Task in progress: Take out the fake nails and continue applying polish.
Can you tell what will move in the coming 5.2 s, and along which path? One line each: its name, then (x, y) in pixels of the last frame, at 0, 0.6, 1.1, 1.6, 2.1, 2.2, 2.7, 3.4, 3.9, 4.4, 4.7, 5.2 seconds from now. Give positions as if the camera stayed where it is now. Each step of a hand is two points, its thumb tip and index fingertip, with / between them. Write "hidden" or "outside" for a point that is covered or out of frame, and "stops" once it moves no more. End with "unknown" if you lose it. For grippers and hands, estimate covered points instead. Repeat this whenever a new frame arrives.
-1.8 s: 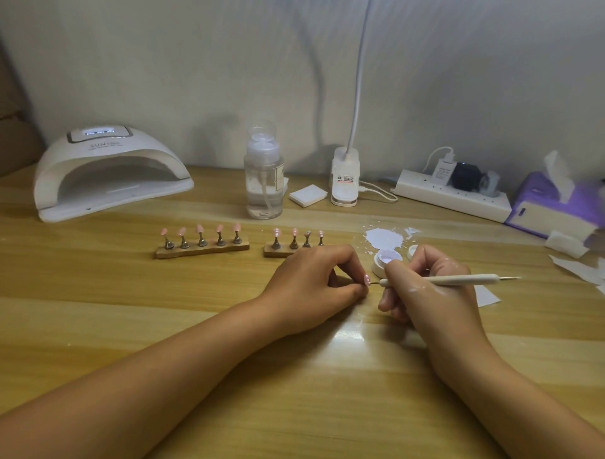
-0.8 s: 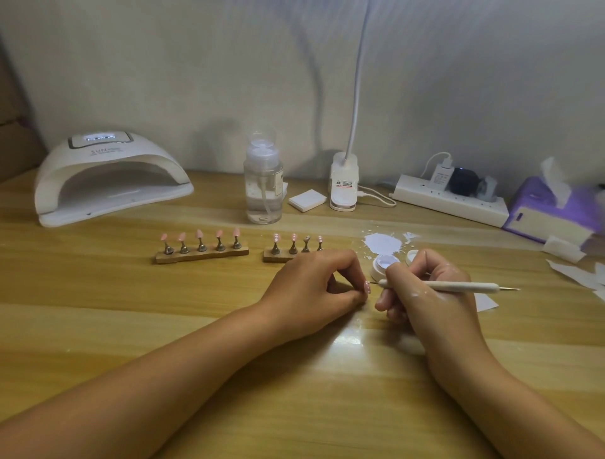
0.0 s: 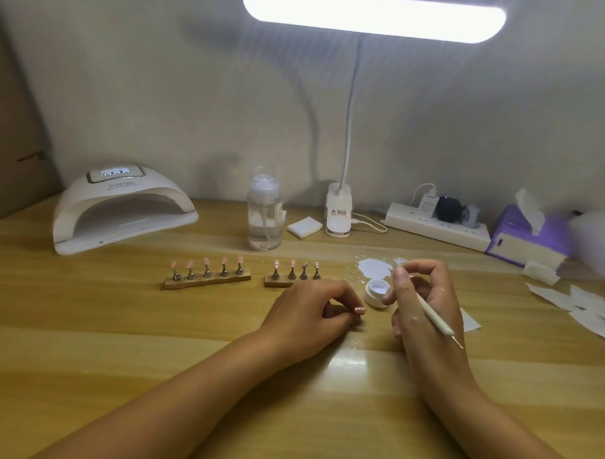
white dotting pen: (430, 313) (400, 331) (411, 336) (394, 337) (386, 334) (384, 333) (381, 335) (354, 359) (349, 356) (366, 330) (371, 334) (367, 336)
wooden nail holder strip: (295, 281) (295, 281) (299, 282) (302, 283) (313, 320) (314, 323) (317, 325) (314, 325) (300, 301) (331, 300) (336, 303) (336, 310)
pink fake nail on metal stand: (358, 310) (363, 295) (362, 295) (346, 308) (348, 304) (350, 306) (348, 312) (348, 312) (348, 312) hidden hidden hidden
pink fake nail on metal stand: (317, 271) (317, 271) (317, 271) (317, 271) (317, 271) (317, 271) (317, 271) (317, 271) (317, 271) (317, 271) (358, 301) (346, 303)
bare metal nail stand: (303, 272) (303, 272) (303, 272) (303, 272) (303, 272) (303, 272) (303, 272) (325, 315) (332, 328) stops
left hand: (359, 315)/(364, 311) (359, 302)/(368, 293) (354, 299)/(346, 278) (292, 282)/(291, 249) (302, 309)/(308, 293) (302, 313)/(309, 295) (305, 317)/(311, 300) (311, 316)/(308, 302) (290, 298)/(289, 280) (318, 311)/(318, 292) (320, 312)/(325, 293) (326, 315)/(324, 302)
right hand: (401, 266)/(401, 271) (370, 298)/(372, 294) (354, 304)/(361, 306) (339, 314)/(345, 316) (348, 311)/(350, 311) (348, 313)/(351, 313) (351, 322)/(353, 305) (329, 326)/(330, 310) (325, 341)/(329, 311) (343, 325)/(356, 285) (351, 319)/(361, 283) (347, 315)/(357, 284)

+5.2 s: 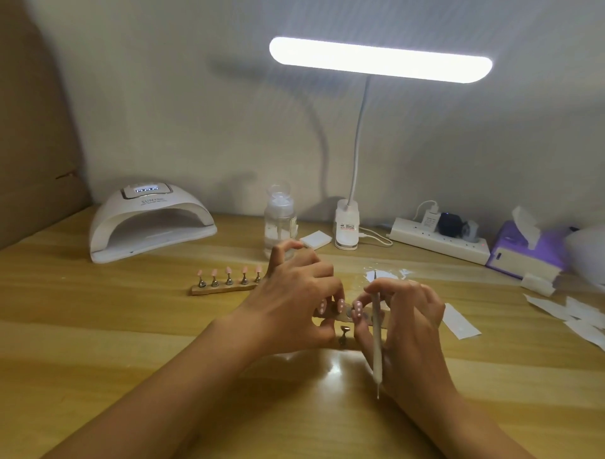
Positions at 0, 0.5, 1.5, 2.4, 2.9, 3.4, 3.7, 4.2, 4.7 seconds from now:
white dotting pen: (377, 338) (380, 336) (390, 333) (361, 357) (381, 334) (377, 328) (372, 308) (330, 257) (279, 262)
wooden nail holder strip: (349, 314) (350, 312) (349, 308) (315, 290) (339, 315) (328, 316) (324, 315) stops
pink fake nail on metal stand: hidden hidden (370, 301) (340, 306) stops
pink fake nail on metal stand: (357, 309) (359, 307) (329, 304) stops
bare metal nail stand: (344, 334) (344, 334) (344, 334) (345, 330) (365, 311) (352, 310) stops
left hand: (340, 318)/(338, 307) (339, 315)/(342, 302) (338, 311)/(339, 295) (305, 297)/(304, 283) (326, 311)/(330, 295) (315, 313)/(317, 298) (317, 307)/(321, 271) (339, 267)/(342, 277) (293, 250)/(302, 273)
right hand: (358, 320)/(367, 291) (357, 320)/(370, 291) (361, 315)/(381, 286) (337, 341)/(344, 322) (360, 320)/(375, 296) (360, 328)/(372, 291) (377, 310)/(385, 278) (350, 285)/(330, 230) (350, 314)/(355, 302)

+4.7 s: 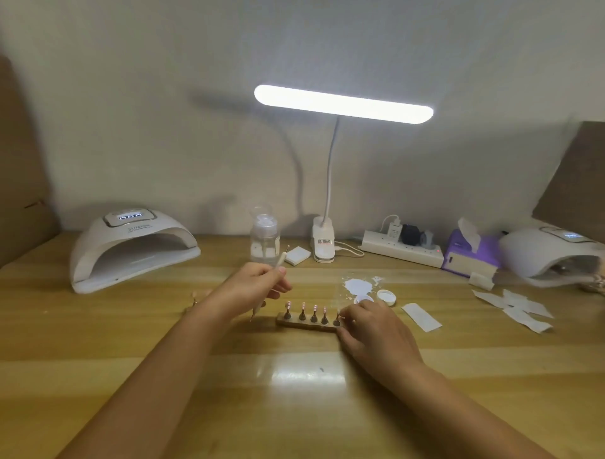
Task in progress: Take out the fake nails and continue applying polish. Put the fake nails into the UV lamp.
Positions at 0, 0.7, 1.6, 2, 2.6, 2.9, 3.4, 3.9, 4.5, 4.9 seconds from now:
white dotting pen: (270, 279) (431, 278) (517, 284) (514, 284) (513, 285) (498, 276) (452, 250) (398, 301) (418, 298) (418, 285)
wooden nail holder strip: (313, 325) outside (579, 267) (584, 263) (584, 263) (584, 263) hidden hidden hidden hidden
wooden nail holder strip: (190, 311) (190, 311) (190, 311) (190, 311) (190, 311) (190, 311) (190, 311) (223, 306) (295, 329) (335, 337)
left hand: (282, 267)/(292, 287) (436, 281)/(446, 305) (530, 280)/(544, 299) (526, 281)/(541, 300) (520, 283)/(536, 301) (495, 257)/(523, 261) (364, 261)/(359, 262) (217, 313)/(204, 299) (277, 339)/(264, 308) (323, 339)/(308, 329)
right hand: (336, 320)/(338, 309) (588, 325)/(594, 347) (564, 277)/(585, 274) (603, 263)/(603, 257) (565, 238)/(557, 233) (519, 270)/(518, 247) (466, 237)/(450, 246) (414, 280)/(398, 294) (406, 282)/(409, 296) (400, 274)/(397, 280)

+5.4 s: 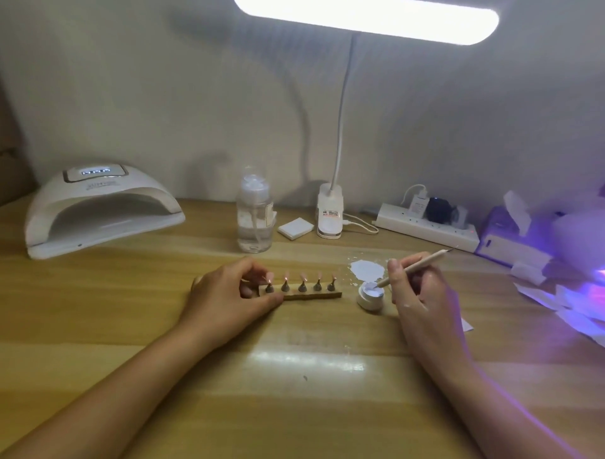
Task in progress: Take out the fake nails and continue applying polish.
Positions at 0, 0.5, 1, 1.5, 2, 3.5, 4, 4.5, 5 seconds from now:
white dotting pen: (411, 268) (405, 270) (412, 269) (413, 268) (424, 296) (408, 311) stops
pink fake nail on metal stand: (269, 282) (273, 283) (298, 286) (319, 318) (336, 316) stops
left hand: (286, 293)/(272, 282) (275, 286)/(277, 286) (298, 291)/(298, 292) (321, 324)/(324, 327) (338, 322)/(340, 323) (342, 313)/(346, 315) stops
right hand: (391, 262)/(394, 277) (384, 264)/(387, 277) (392, 261)/(394, 276) (394, 260)/(394, 275) (381, 263)/(386, 282) (354, 296)/(376, 308) (354, 301)/(373, 309) stops

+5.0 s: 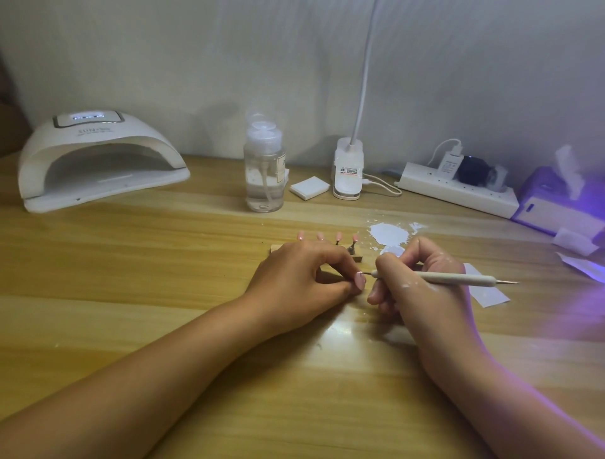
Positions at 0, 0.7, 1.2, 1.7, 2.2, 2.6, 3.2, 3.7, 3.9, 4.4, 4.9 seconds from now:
white dotting pen: (438, 277) (445, 277) (476, 242) (453, 243) (479, 264) (442, 278) (436, 279) stops
right hand: (378, 266)/(397, 275) (382, 260)/(400, 272) (444, 216)/(425, 235) (420, 222)/(425, 248) (431, 216)/(444, 236) (381, 259)/(404, 279) (379, 267)/(402, 280) (379, 268)/(398, 280) stops

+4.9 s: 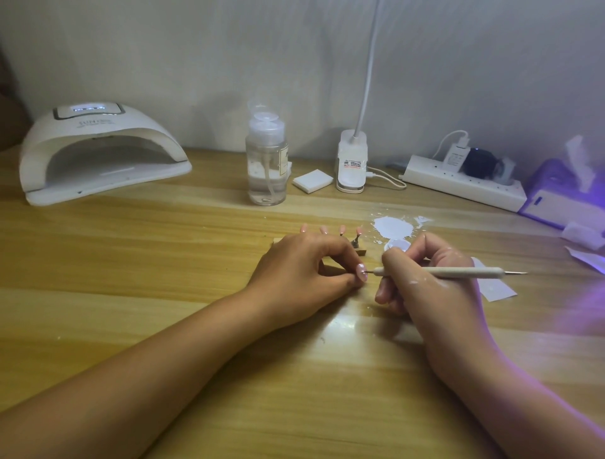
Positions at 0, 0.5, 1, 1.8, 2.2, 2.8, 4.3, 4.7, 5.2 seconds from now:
white dotting pen: (442, 272) (488, 259) (459, 238) (471, 278) (446, 276) stops
right hand: (382, 262)/(400, 276) (429, 213)/(445, 233) (421, 218)/(415, 243) (401, 239)/(423, 255) (381, 267)/(399, 277) (378, 270)/(399, 279) (378, 238)/(402, 259) (382, 273)/(399, 283) (384, 272)/(402, 281)

